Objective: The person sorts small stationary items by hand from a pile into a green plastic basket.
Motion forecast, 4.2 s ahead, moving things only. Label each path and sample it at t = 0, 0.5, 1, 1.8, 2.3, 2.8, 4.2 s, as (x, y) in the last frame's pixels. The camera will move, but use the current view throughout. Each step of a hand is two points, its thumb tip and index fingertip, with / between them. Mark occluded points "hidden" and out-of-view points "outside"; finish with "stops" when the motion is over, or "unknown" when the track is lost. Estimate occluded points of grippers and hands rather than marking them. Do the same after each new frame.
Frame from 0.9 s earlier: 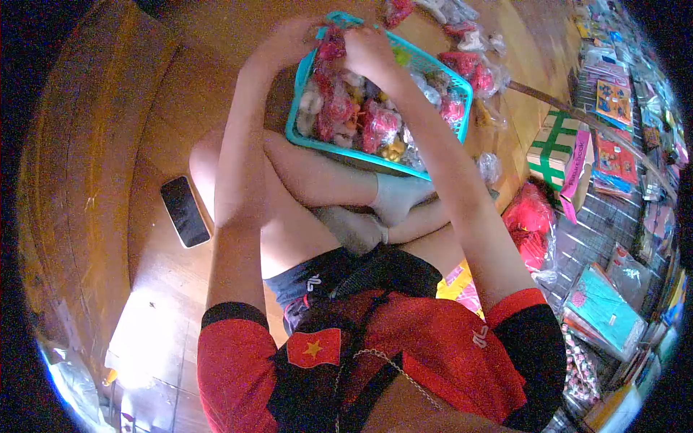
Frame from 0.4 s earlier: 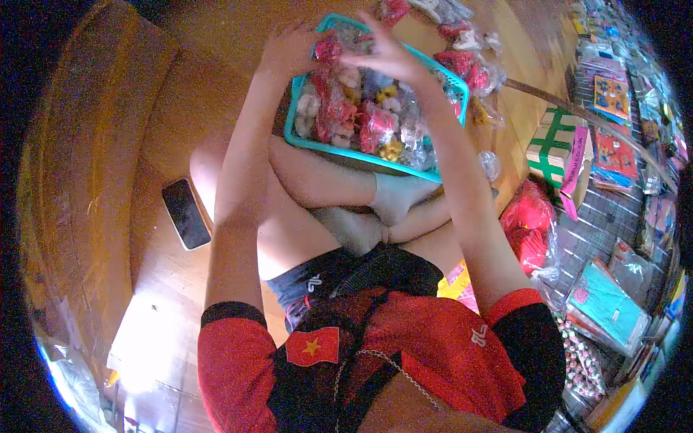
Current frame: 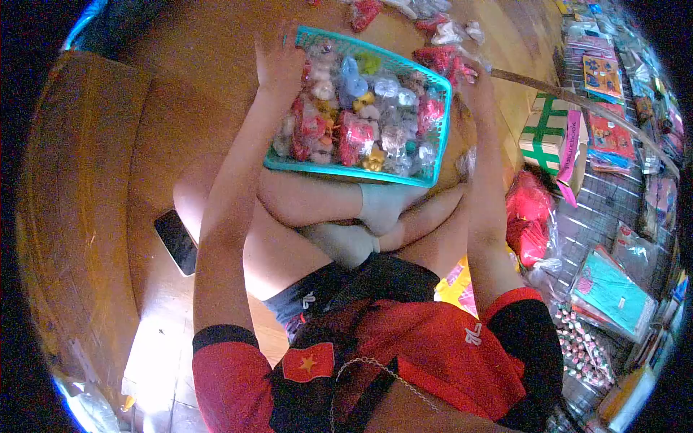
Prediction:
larger clear packet of red items: (436, 58) (430, 57) (419, 58) (342, 77) (353, 71) (282, 133) (336, 106)
left hand: (294, 62)/(295, 53) (300, 72)/(297, 29) (315, 84)/(328, 41) (317, 85)/(325, 46) (318, 81)/(329, 46) (277, 54)/(279, 33) (317, 86)/(333, 65)
right hand: (456, 71)/(467, 58) (435, 59)/(443, 50) (419, 68)/(422, 41) (348, 91)/(347, 67) (356, 83)/(359, 62) (290, 136)/(285, 108) (347, 106)/(351, 103)

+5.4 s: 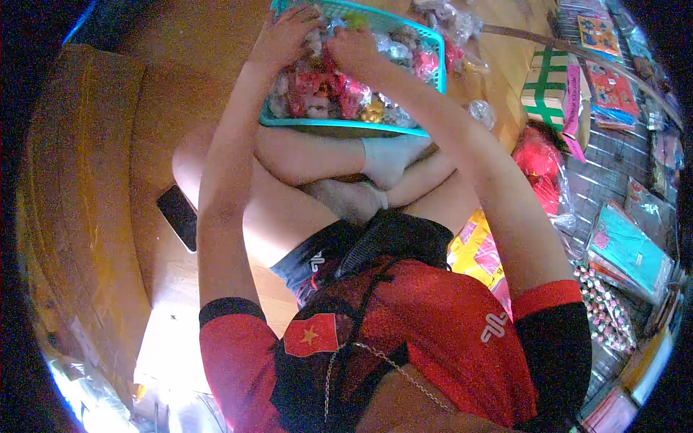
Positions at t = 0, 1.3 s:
left hand: (304, 42)/(324, 16) (334, 73)/(345, 28)
right hand: (336, 60)/(334, 49) (443, 63)/(445, 60)

